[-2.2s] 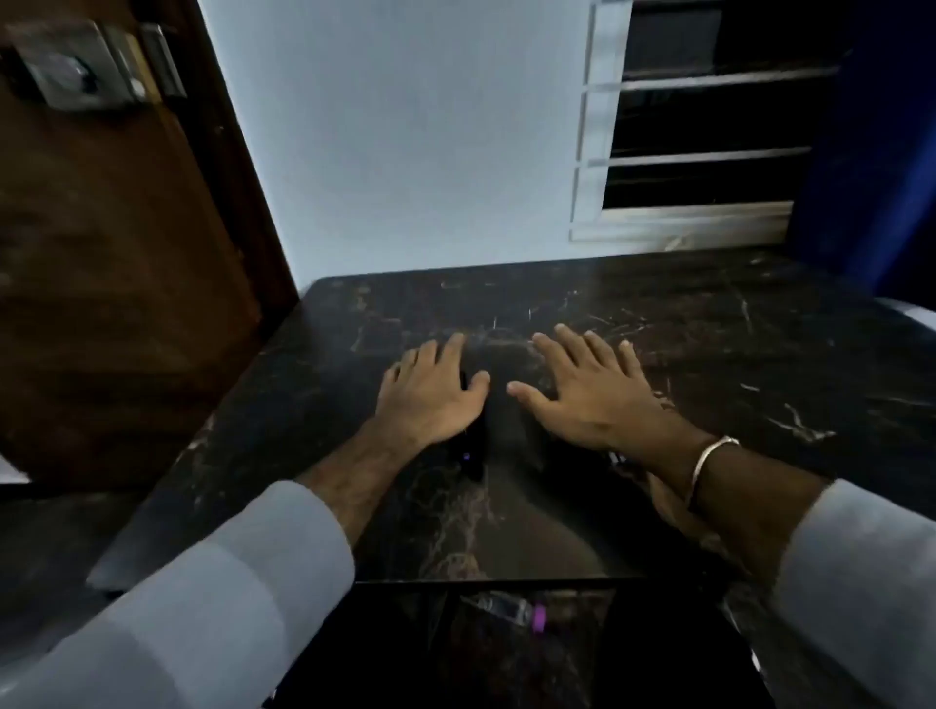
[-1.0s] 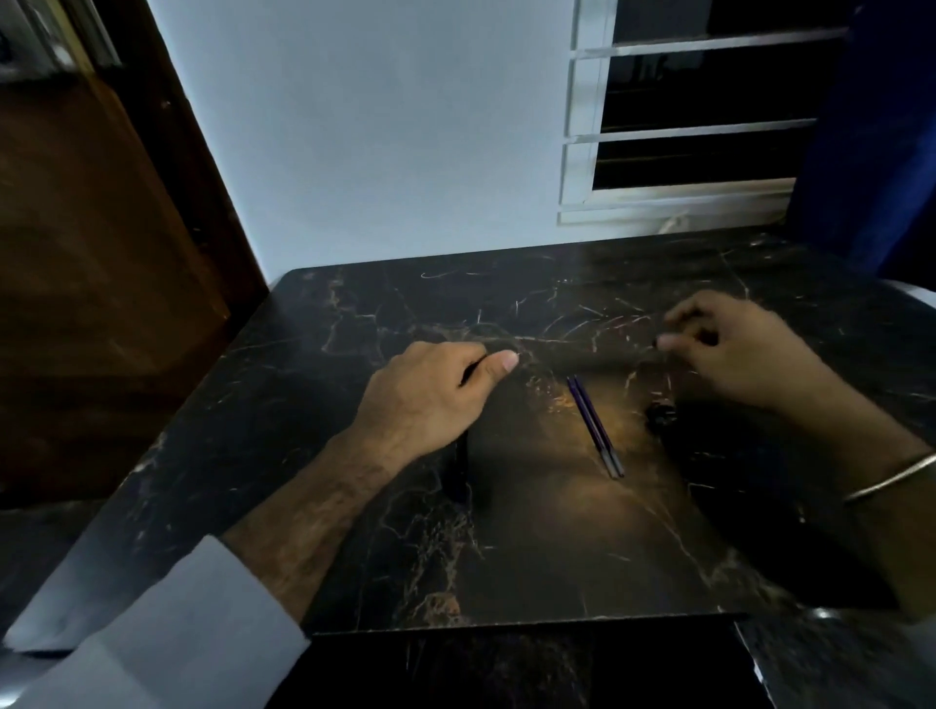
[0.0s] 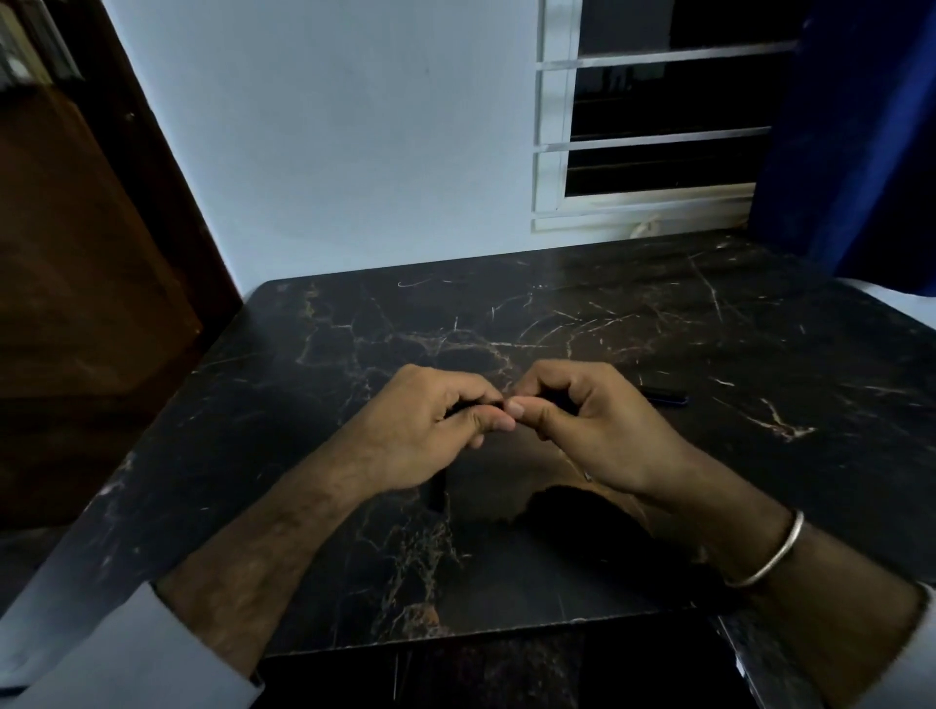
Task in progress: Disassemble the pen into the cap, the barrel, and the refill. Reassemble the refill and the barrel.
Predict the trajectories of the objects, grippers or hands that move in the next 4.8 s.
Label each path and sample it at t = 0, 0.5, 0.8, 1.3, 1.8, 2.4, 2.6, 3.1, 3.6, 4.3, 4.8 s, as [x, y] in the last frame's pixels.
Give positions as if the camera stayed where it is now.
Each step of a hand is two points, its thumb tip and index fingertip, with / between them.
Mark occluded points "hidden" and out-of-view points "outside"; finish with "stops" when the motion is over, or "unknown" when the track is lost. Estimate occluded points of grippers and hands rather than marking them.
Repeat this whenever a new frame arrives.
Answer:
black pen barrel: [465, 408] [457, 406] [457, 409] [463, 417] [434, 421] hidden hidden hidden [491, 419] [479, 420] [478, 419]
black pen grip with blue tip: [512, 399] [515, 406] [513, 411] [535, 418] [641, 384] [610, 418] [667, 390] hidden hidden hidden hidden
blue pen refill: hidden hidden hidden hidden [578, 381] [553, 417] [557, 393] hidden hidden [691, 406] hidden
blue pen refill: [568, 436] [568, 436] [568, 436] [568, 436] [568, 436] [568, 436] [568, 436] [568, 436] [568, 436] [548, 401] [556, 392]
left hand: [518, 415]/[514, 422] [498, 415]/[490, 427] [497, 417]/[487, 431] [502, 425]/[497, 433] [464, 423]/[485, 417] [532, 411]/[547, 405] [508, 403]/[508, 414] [520, 421]/[524, 366] [499, 421]/[510, 413] [494, 418]/[505, 400] [487, 418]/[499, 397]
right hand: [507, 407]/[516, 417] [515, 388]/[513, 399] [514, 401]/[510, 398] [513, 436]/[513, 400] [623, 397]/[616, 384] [599, 431]/[574, 420] [649, 395]/[633, 401] [642, 383]/[629, 371] [584, 418]/[583, 407] [567, 430]/[561, 409] [550, 398]/[554, 387]

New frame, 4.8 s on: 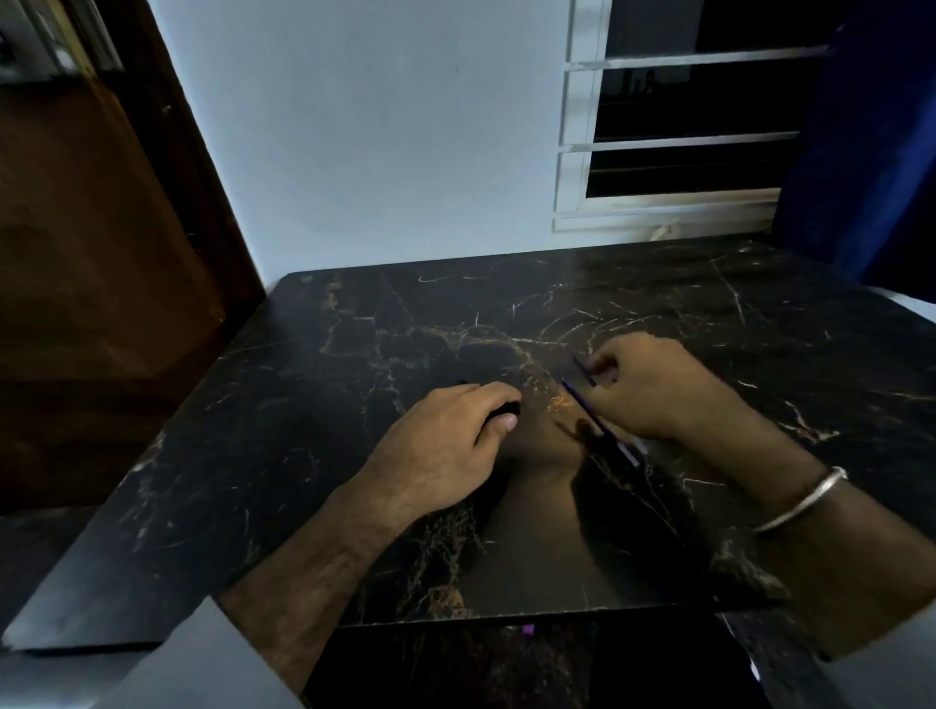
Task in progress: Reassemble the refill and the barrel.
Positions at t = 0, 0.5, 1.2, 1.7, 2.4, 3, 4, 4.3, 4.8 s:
black pen barrel: [503, 411] [508, 391] [494, 390] [493, 387] [497, 389] [500, 394] [513, 407] [522, 413] [512, 411]
black pen grip with blue tip: hidden hidden [617, 362] [628, 352] [620, 364] [618, 369] [566, 407] stops
blue pen refill: [592, 380] [605, 326] [543, 365] [549, 368] [550, 373] [551, 380] hidden hidden hidden
left hand: [512, 410]/[524, 390] [521, 395]/[533, 402] [510, 386]/[528, 391] [508, 386]/[522, 394] [513, 390]/[527, 393] [514, 395]/[530, 398] [530, 411]/[541, 413] [536, 417]/[543, 425] [526, 414]/[541, 424]
right hand: [573, 393]/[577, 383] [588, 331]/[598, 329] [618, 367]/[600, 326] [608, 364]/[582, 338] [603, 377]/[579, 355] [604, 382]/[580, 359] [562, 371]/[566, 424] [563, 363]/[572, 438] [565, 408]/[567, 396]

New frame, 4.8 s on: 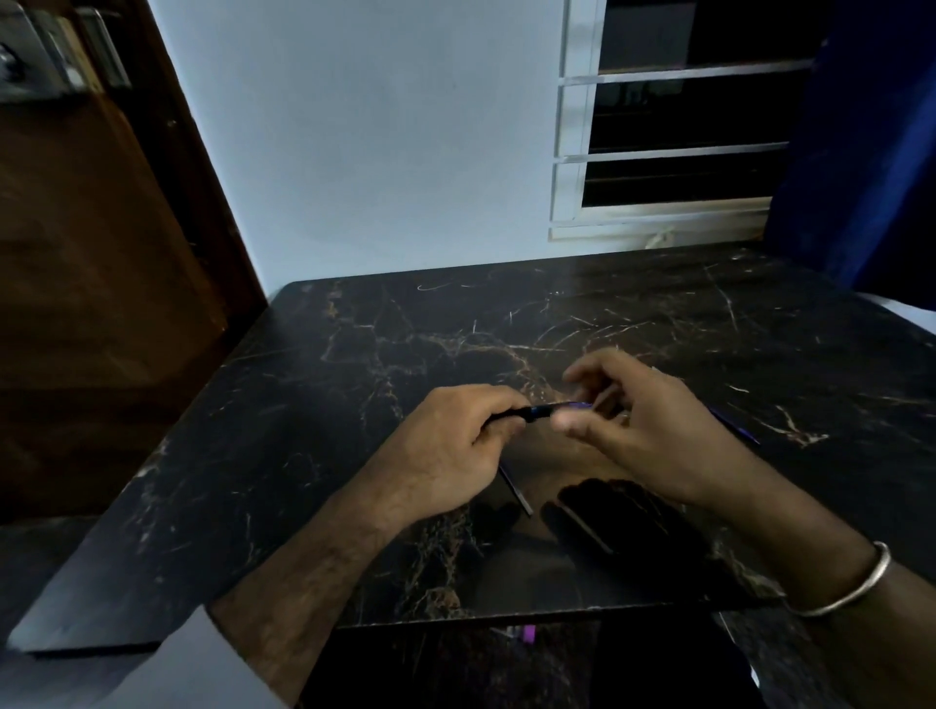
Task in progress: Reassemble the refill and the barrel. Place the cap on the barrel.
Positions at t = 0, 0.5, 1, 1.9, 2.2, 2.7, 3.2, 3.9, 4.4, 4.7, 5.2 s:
black pen barrel: [507, 415] [512, 430] [515, 428] [533, 426] [513, 416] [520, 412] [522, 403] [377, 446] hidden hidden hidden
black pen barrel: hidden hidden hidden hidden hidden hidden hidden hidden [491, 420] [465, 407] [547, 386]
black pen cap with blue clip: hidden hidden [678, 400] [678, 400] [662, 402] [599, 406] [573, 398] [397, 421] [430, 419] hidden hidden
black pen cap with blue clip: hidden [458, 390] [458, 390] hidden hidden hidden hidden [456, 395] [473, 371] [497, 367] [662, 337]
black pen grip with blue tip: [560, 409] [566, 430] [551, 427] [561, 431] [551, 415] [549, 413] hidden hidden hidden hidden [573, 374]
left hand: [521, 418]/[536, 427] [530, 435]/[537, 443] [531, 431]/[539, 438] [532, 422]/[546, 411] [515, 415]/[530, 409] [523, 408]/[532, 402] [527, 402]/[542, 386] [397, 439]/[388, 431] [435, 421]/[405, 396] [495, 399]/[499, 419] [554, 392]/[546, 417]
right hand: [558, 411]/[561, 400] [566, 405]/[583, 425] [566, 417]/[574, 438] [560, 435]/[553, 438] [651, 413]/[639, 387] [567, 417]/[550, 399] [552, 400]/[549, 386] [432, 450]/[443, 449] [479, 431]/[497, 397] [501, 402]/[504, 396] [688, 320]/[671, 323]

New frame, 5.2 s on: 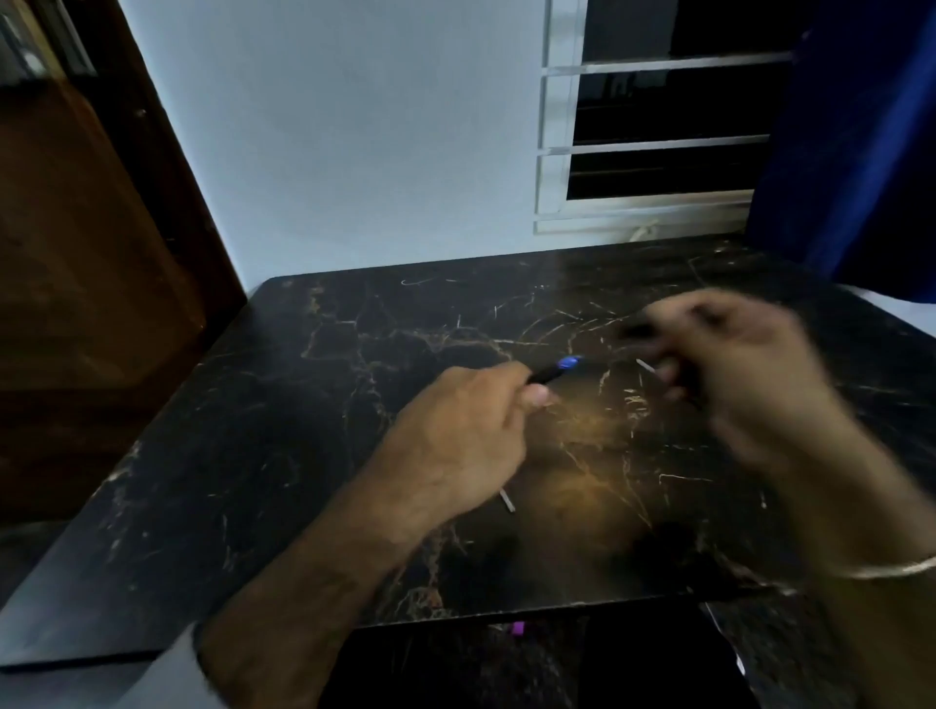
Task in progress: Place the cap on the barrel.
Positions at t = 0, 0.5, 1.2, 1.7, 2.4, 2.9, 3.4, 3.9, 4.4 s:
black pen barrel: [529, 382] [467, 424] [481, 433] [469, 429] [466, 403] [453, 388] [443, 416] [459, 425] [472, 406]
black pen cap with blue clip: [643, 330] [754, 386] [746, 407] stops
black pen grip with blue tip: [556, 368] [507, 413] [512, 424] [516, 433] [517, 409] [509, 398] [601, 424] [603, 424] [583, 422]
left hand: [537, 387]/[530, 412] [483, 422]/[511, 392] [518, 450]/[522, 440] [498, 436]/[505, 441] [494, 409]/[484, 424] [486, 392]/[477, 405] [476, 417]/[477, 436] [494, 437]/[492, 429] [490, 417]/[496, 414]
right hand: [670, 313]/[654, 316] [721, 395]/[723, 373] [520, 429]/[531, 452] [524, 432]/[543, 462] [514, 394]/[512, 430] [512, 389]/[502, 378] [584, 433]/[569, 409] [598, 425]/[579, 416] [582, 427]/[561, 417]

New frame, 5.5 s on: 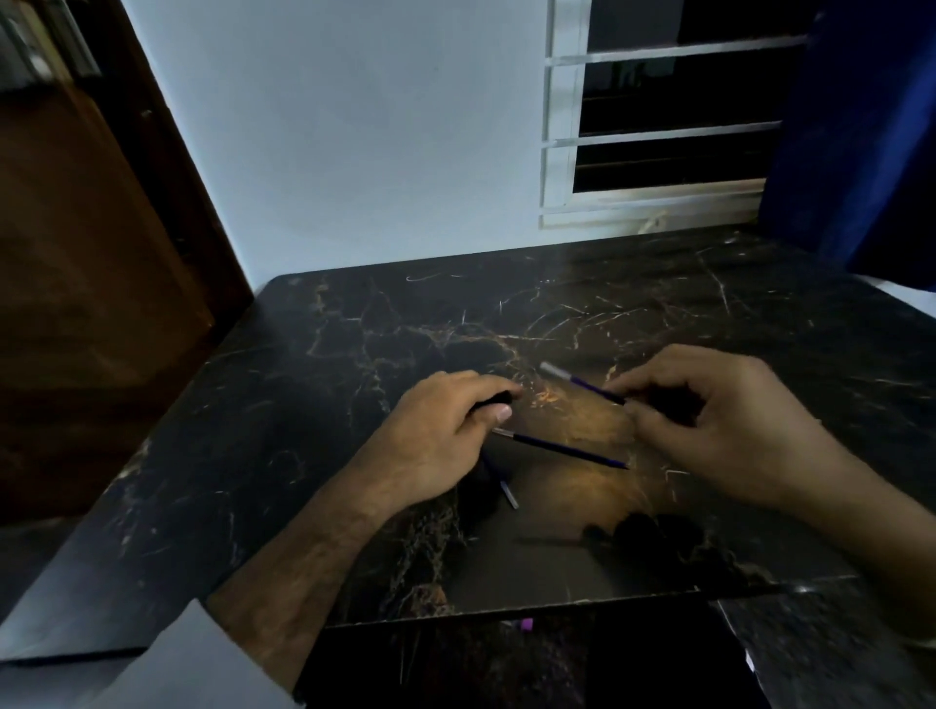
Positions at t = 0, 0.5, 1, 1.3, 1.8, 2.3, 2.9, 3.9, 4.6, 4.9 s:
black pen barrel: [491, 401] [482, 402] [480, 413] [477, 406] [489, 411] [462, 360] [474, 388] [451, 375] [511, 388] [494, 392]
black pen cap with blue clip: [754, 401] [754, 401] [754, 401] [754, 401] [754, 401] hidden hidden hidden [582, 387] [555, 391]
black pen grip with blue tip: hidden hidden [629, 398] [614, 379] [574, 404] [524, 353] [536, 383] [495, 357] hidden hidden
blue pen refill: [592, 387] [560, 409] [530, 397] [526, 393] [521, 409] hidden hidden hidden hidden hidden
left hand: [502, 402]/[524, 380] [498, 405]/[525, 385] [497, 414]/[523, 409] [491, 409]/[517, 404] [507, 415]/[521, 428] [480, 364]/[498, 376] [489, 390]/[514, 391] [474, 377]/[498, 382] [505, 392]/[530, 380] [493, 394]/[521, 373]
right hand: [627, 413]/[595, 391] [591, 421]/[562, 405] [640, 396]/[612, 377] [606, 393]/[585, 375] [555, 418]/[528, 393] [528, 370]/[523, 341] [516, 401]/[531, 392] [678, 362]/[687, 348] [553, 382]/[534, 376] [517, 374]/[513, 392]

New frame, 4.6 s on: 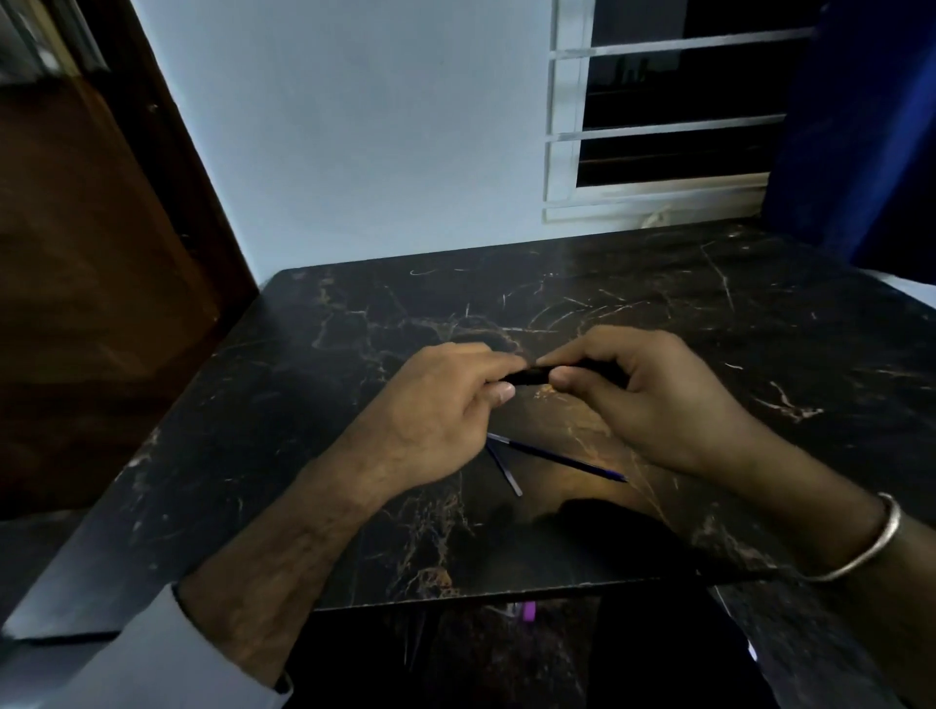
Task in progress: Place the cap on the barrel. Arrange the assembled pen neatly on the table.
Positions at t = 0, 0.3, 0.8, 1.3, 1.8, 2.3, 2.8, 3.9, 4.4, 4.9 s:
black pen barrel: hidden hidden hidden hidden hidden [495, 453] [498, 455] [499, 420] [497, 407] [506, 399]
black pen barrel: [515, 377] [498, 380] [407, 427] [392, 440] [416, 442] [442, 444] [471, 447] [473, 415] [476, 393] [490, 388]
black pen cap with blue clip: hidden hidden hidden [429, 420] [462, 401] [493, 382] [497, 391] [482, 374] [491, 375] [503, 369]
black pen cap with blue clip: [585, 373] [558, 376] [427, 409] [404, 404] [454, 388] [479, 374] [468, 385] [472, 375] [475, 377] [486, 369]
blue pen refill: [502, 468] [502, 468] [502, 468] [502, 468] [567, 426] [601, 404] [603, 412] [603, 412] [592, 417] [557, 412]
blue pen refill: [557, 458] [557, 458] [557, 458] [525, 419] [553, 389] [654, 454] [684, 404] [687, 384] [602, 421] [565, 413]
left hand: [509, 381]/[533, 369] [497, 383]/[525, 362] [429, 429]/[417, 405] [423, 436]/[399, 406] [481, 416]/[482, 398] [501, 393]/[498, 363] [512, 489]/[511, 409] [512, 452]/[519, 406] [508, 454]/[514, 408] [525, 444]/[525, 396]
right hand: [556, 371]/[538, 364] [521, 362]/[517, 380] [580, 419]/[567, 418] [531, 414]/[525, 417] [578, 402]/[567, 402] [620, 420]/[616, 405] [733, 440]/[709, 418] [693, 378]/[684, 374] [562, 400]/[568, 400] [548, 393]/[558, 389]

